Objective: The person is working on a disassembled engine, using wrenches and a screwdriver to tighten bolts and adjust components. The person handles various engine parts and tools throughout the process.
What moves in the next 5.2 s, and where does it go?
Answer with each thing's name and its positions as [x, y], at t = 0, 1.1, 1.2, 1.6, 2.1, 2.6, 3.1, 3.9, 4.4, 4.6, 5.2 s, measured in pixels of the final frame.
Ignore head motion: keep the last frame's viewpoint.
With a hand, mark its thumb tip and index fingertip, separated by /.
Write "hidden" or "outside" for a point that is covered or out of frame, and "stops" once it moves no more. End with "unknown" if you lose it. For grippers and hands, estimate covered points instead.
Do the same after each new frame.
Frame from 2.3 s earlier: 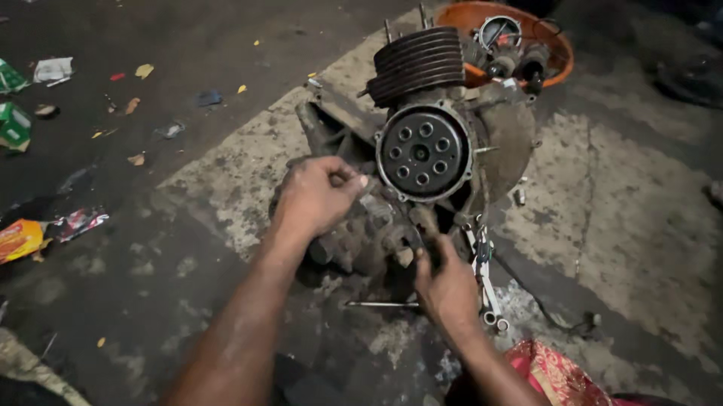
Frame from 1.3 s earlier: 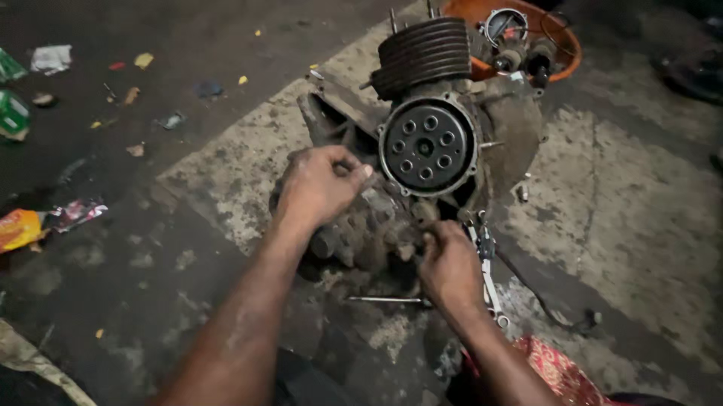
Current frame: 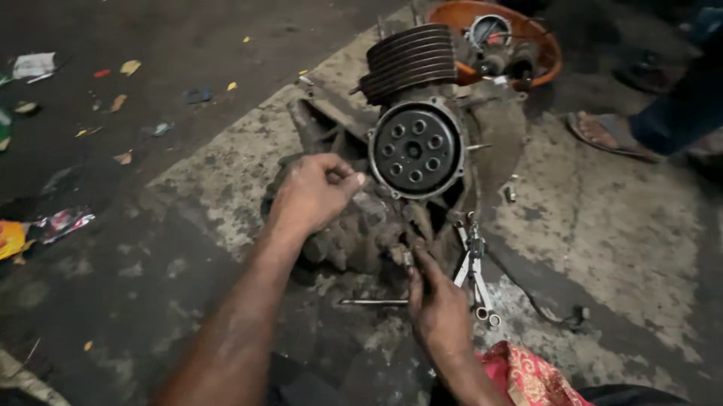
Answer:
small flat metal scraping tool: [411, 244] [394, 234] [388, 215] [366, 139] [381, 150] [368, 178] [373, 193] [346, 225] hidden hidden hidden
left hand: [364, 177]/[349, 174] [322, 151]/[310, 151] [322, 151]/[309, 152] [312, 148]/[302, 151] [306, 140]/[297, 144] [310, 142]/[303, 147] [310, 142]/[302, 147] [314, 148]/[303, 150] [306, 145]/[298, 148] stops
right hand: [414, 271]/[419, 245] [403, 248]/[405, 219] [421, 225]/[418, 193] [365, 181]/[337, 166] [388, 198]/[357, 173] [361, 206]/[342, 197] [370, 255]/[339, 218] [349, 235]/[347, 216] [334, 238]/[331, 225] [327, 258]/[321, 228] [349, 218]/[353, 202]

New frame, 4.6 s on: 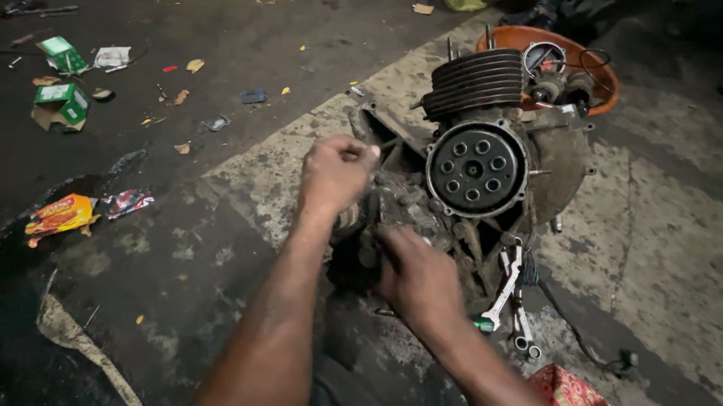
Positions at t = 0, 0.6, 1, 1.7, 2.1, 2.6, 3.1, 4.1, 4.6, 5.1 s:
small flat metal scraping tool: hidden hidden hidden hidden hidden [380, 120] [333, 90] [354, 136] [345, 156] hidden
left hand: [374, 150]/[364, 152] [373, 149]/[363, 152] [372, 145]/[360, 150] [313, 161]/[314, 155] [336, 185]/[331, 183] [350, 157]/[332, 131] [314, 83]/[304, 94] [258, 67]/[260, 80] stops
right hand: [385, 263]/[382, 234] [405, 227]/[410, 211] [414, 205]/[402, 173] [444, 370]/[431, 359] [439, 385]/[434, 378] [390, 174]/[397, 127] [346, 106]/[344, 92] [363, 154]/[359, 149] [363, 156]/[364, 156] [366, 176]/[368, 173]

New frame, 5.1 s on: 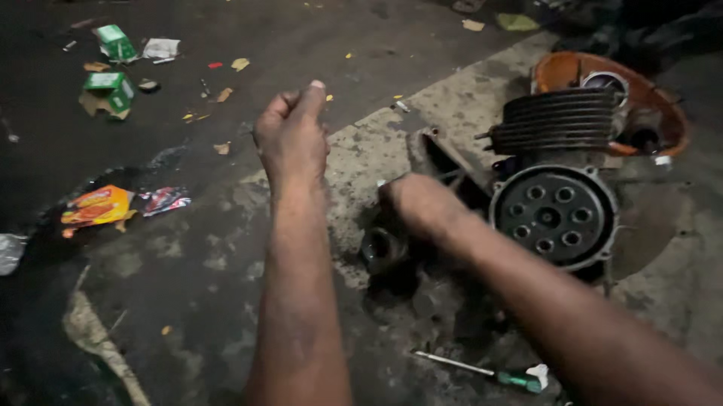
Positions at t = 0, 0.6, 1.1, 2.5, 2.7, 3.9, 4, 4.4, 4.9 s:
right hand: [407, 208]/[409, 205] [398, 177]/[397, 179] [415, 191]/[409, 190] [401, 196]/[401, 197] [407, 200]/[408, 192] [431, 209]/[419, 197] [421, 210]/[417, 203] [399, 227]/[400, 221] [399, 206]/[404, 209]

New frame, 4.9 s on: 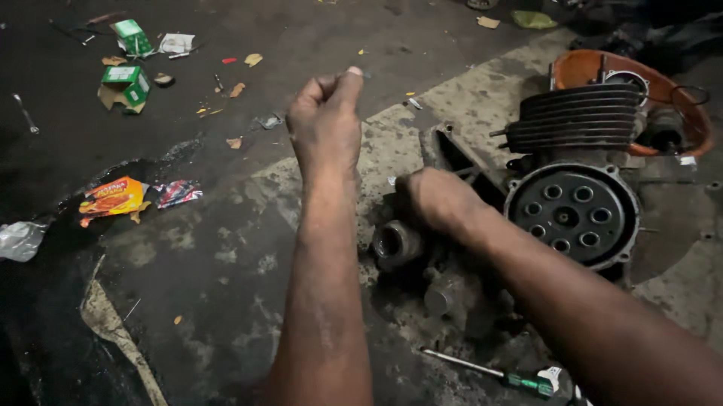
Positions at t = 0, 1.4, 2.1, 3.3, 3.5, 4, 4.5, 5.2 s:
small flat metal scraping tool: hidden [404, 184] hidden [385, 159] [434, 153] [419, 165] [399, 159] [500, 168]
left hand: [352, 70]/[355, 86] [360, 71]/[362, 87] [369, 74]/[370, 88] [353, 68]/[357, 88] [346, 65]/[347, 86] [348, 66]/[348, 82] [353, 70]/[355, 80] [339, 72]/[339, 84]
right hand: [416, 201]/[421, 203] [402, 162]/[408, 163] [384, 203]/[384, 197] [401, 166]/[393, 159] [457, 161]/[460, 146] [433, 179]/[427, 174] [406, 168]/[407, 174] [494, 214]/[498, 207]

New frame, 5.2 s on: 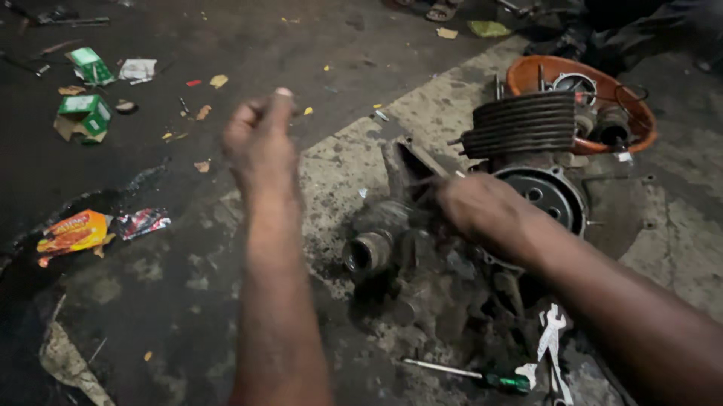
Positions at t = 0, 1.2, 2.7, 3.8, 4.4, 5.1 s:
small flat metal scraping tool: [454, 177] hidden [472, 255] [474, 258] [485, 276] [501, 300]
left hand: [285, 98]/[287, 108] [415, 204]/[423, 177] [418, 224]/[422, 195] [421, 222]/[423, 194] [426, 222]/[428, 193] [426, 223]/[430, 194]
right hand: [453, 221]/[456, 214] [440, 191]/[438, 195] [497, 276]/[471, 245] [495, 289]/[485, 260] [515, 325]/[504, 305] [496, 315]/[490, 296]

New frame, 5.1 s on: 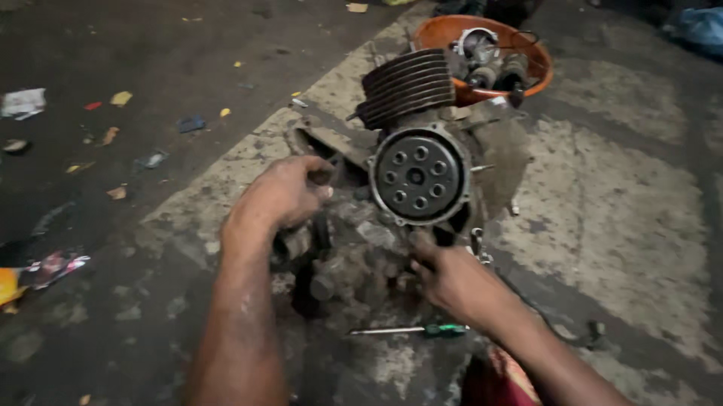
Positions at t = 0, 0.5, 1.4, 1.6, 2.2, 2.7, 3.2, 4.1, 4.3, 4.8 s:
small flat metal scraping tool: [418, 254] [527, 196] [490, 191] [514, 178] [518, 181] [490, 194] [491, 188] [484, 168] [515, 128] [504, 107]
left hand: [329, 198]/[330, 169] [336, 194]/[340, 169] [386, 208]/[378, 201] [382, 210]/[374, 202] [389, 207]/[381, 198] [399, 210]/[394, 201] [419, 210]/[411, 202] [449, 234]/[434, 230] [470, 256]/[455, 249] [472, 249]/[460, 242]
right hand: [415, 269]/[410, 253] [525, 211]/[517, 194] [498, 192]/[502, 173] [511, 187]/[511, 172] [517, 195]/[518, 176] [500, 185]/[503, 169] [500, 177]/[502, 164] [498, 165]/[502, 150] [512, 135]/[514, 118] [504, 108]/[513, 93]

